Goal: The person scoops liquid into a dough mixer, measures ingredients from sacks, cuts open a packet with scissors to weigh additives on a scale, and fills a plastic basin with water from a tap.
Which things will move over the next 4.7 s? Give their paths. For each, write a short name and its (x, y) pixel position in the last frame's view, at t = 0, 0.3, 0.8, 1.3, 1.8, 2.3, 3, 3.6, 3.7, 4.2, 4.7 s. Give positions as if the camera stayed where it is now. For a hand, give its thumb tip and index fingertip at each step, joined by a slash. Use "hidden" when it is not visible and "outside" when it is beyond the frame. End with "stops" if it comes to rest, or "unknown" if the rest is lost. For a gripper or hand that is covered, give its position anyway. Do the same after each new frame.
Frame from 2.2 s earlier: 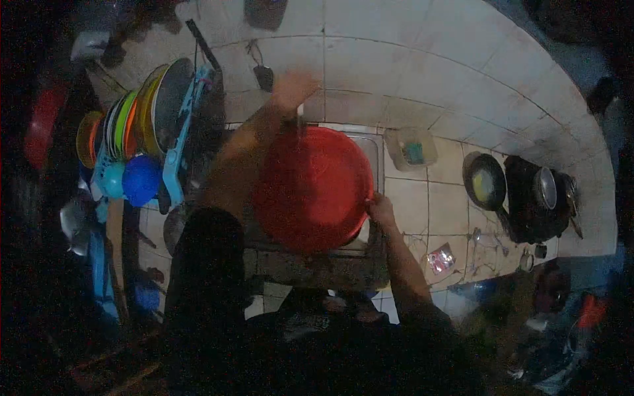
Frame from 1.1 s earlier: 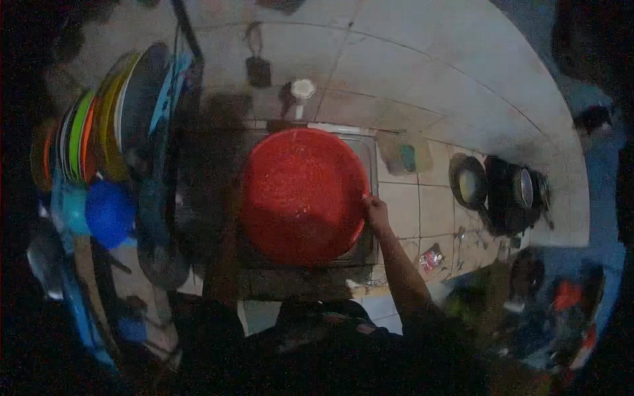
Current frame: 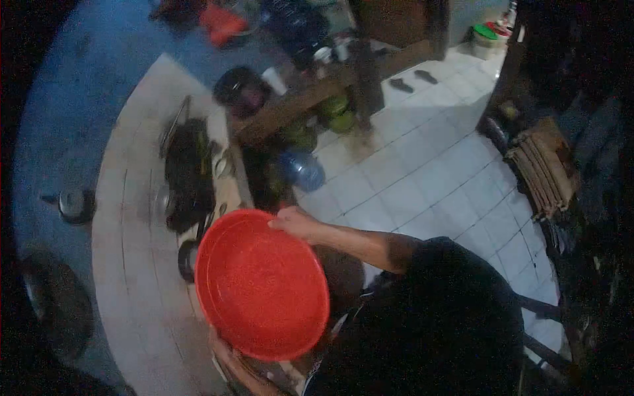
red plastic basin: (262, 284) (344, 143) (426, 32) (464, 11) (495, 2) (530, 14) (569, 51) (582, 88) (584, 92) (585, 105) (585, 107)
left hand: (211, 323)/(217, 314) (264, 155)/(271, 156) (376, 17)/(378, 20) outside outside (519, 1)/(520, 3) (571, 47)/(570, 47) (591, 92)/(589, 90) (593, 97)/(591, 94) (596, 116)/(594, 114) (595, 119)/(593, 117)
right hand: (271, 223)/(275, 229) (387, 98)/(382, 103) (467, 28)/(466, 33) (493, 20)/(492, 24) (518, 12)/(516, 14) (547, 25)/(545, 26) (573, 60)/(570, 59) (577, 89)/(574, 92) (578, 91)/(575, 92) (577, 101)/(575, 102) (577, 102)/(575, 101)

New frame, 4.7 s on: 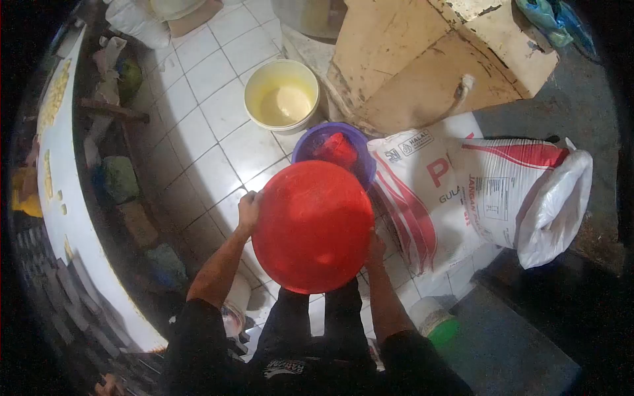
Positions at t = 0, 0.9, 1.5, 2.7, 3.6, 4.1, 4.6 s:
red plastic basin: (313, 227) (315, 231) (318, 237) (325, 219) (378, 289) (405, 321) (403, 362)
left hand: (261, 191)/(261, 202) (265, 193)/(264, 203) (269, 197)/(268, 204) (290, 134)/(291, 138) (368, 249)/(370, 237) (402, 331)/(402, 322) (407, 348)/(408, 340)
right hand: (375, 227)/(364, 235) (371, 234)/(366, 239) (368, 239)/(370, 238) (373, 236)/(372, 236) (389, 313)/(386, 311) (392, 359)/(393, 352) (369, 382)/(369, 379)

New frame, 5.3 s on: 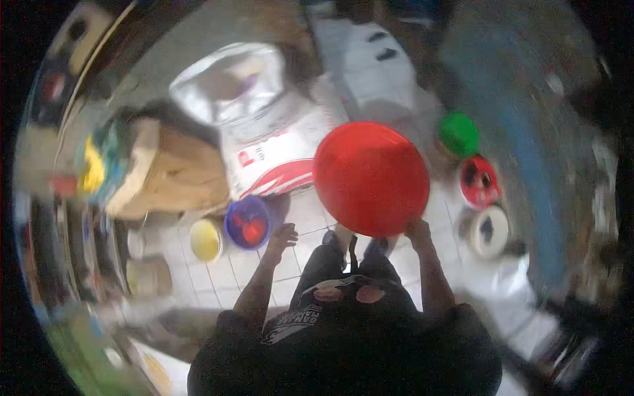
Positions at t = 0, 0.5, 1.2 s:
red plastic basin: (371, 179) (334, 116) (394, 159)
left hand: (289, 231)/(293, 227) (242, 221)/(244, 217) (275, 274)/(273, 268)
right hand: (406, 227)/(406, 226) (384, 168)/(385, 160) (425, 190)/(425, 188)

